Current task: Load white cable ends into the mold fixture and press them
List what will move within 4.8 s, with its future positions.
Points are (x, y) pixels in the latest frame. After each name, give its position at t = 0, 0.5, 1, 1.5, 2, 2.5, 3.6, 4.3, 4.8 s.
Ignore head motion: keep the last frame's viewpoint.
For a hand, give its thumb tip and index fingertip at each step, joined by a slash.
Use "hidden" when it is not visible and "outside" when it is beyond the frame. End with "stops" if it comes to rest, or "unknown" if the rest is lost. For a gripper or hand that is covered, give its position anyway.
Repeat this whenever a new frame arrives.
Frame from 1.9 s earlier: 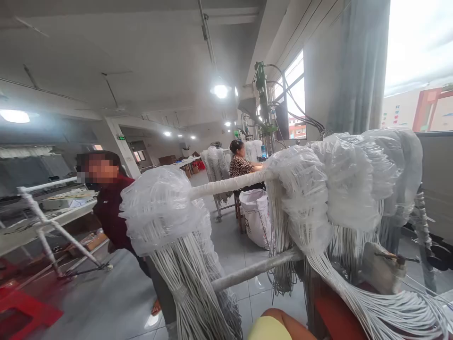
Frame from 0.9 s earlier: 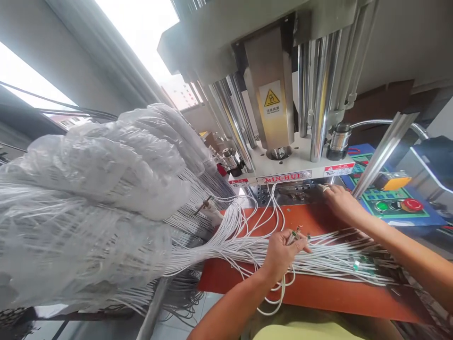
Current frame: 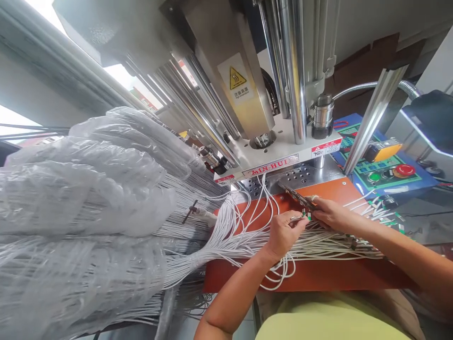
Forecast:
small bunch of white cables: (280, 266) (282, 267) (282, 268) (283, 269) (284, 264) (285, 261) (285, 263) (288, 261) (288, 259)
left hand: (307, 220)/(307, 221) (307, 219)/(307, 219) (304, 220)/(306, 221) (304, 217)/(306, 219) (289, 204)/(295, 210) (288, 203)/(289, 203) (298, 211)/(298, 210) (290, 204)/(294, 199) (282, 199)/(286, 193)
right hand: (313, 214)/(310, 212) (313, 213)/(305, 207) (314, 213)/(305, 205) (314, 215)/(306, 205) (304, 217)/(301, 205) (305, 217)/(302, 205) (305, 217)/(305, 209) (305, 216)/(305, 207) (305, 216)/(302, 200)

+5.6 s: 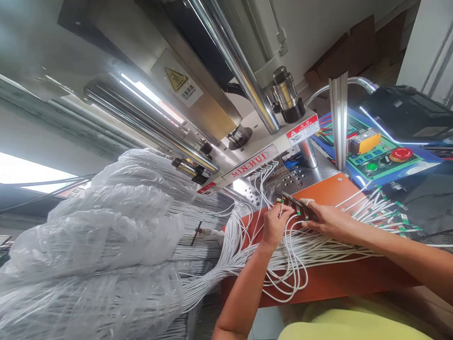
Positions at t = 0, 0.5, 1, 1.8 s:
left hand: (292, 211)/(293, 212) (291, 210)/(293, 211) (291, 209)/(292, 210) (271, 199)/(275, 193)

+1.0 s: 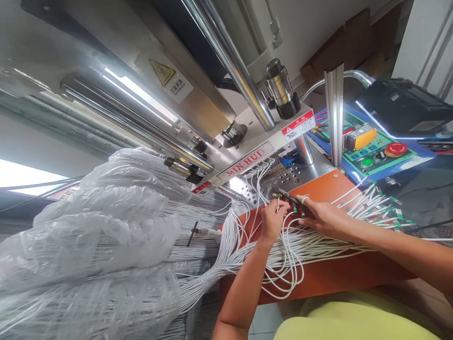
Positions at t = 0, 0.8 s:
left hand: (288, 207)/(289, 208) (268, 197)/(272, 191)

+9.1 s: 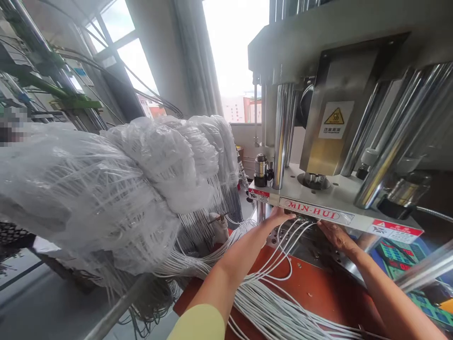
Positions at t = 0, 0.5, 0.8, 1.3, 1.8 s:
metal mold fixture bar: (306, 218) (295, 219) (300, 218) (319, 226) (320, 226)
small bunch of white cables: (285, 247) (280, 253) (283, 249) (281, 263) (281, 264)
left hand: (294, 217)/(290, 211) (289, 226)/(292, 219) (287, 225)/(293, 219) (309, 234)/(313, 228) (307, 236)/(313, 226)
right hand: (321, 226)/(313, 225) (302, 225)/(297, 222) (309, 223)/(305, 223) (332, 239)/(317, 225) (336, 242)/(319, 224)

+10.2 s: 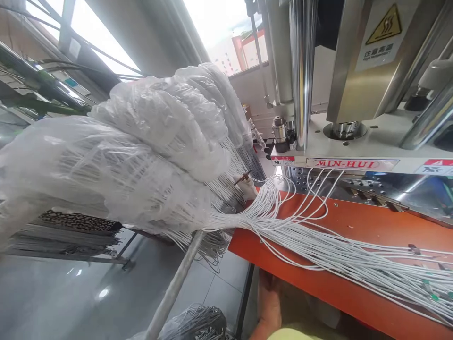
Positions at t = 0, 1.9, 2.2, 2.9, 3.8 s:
small bunch of white cables: hidden hidden (347, 213) (367, 223) (362, 231)

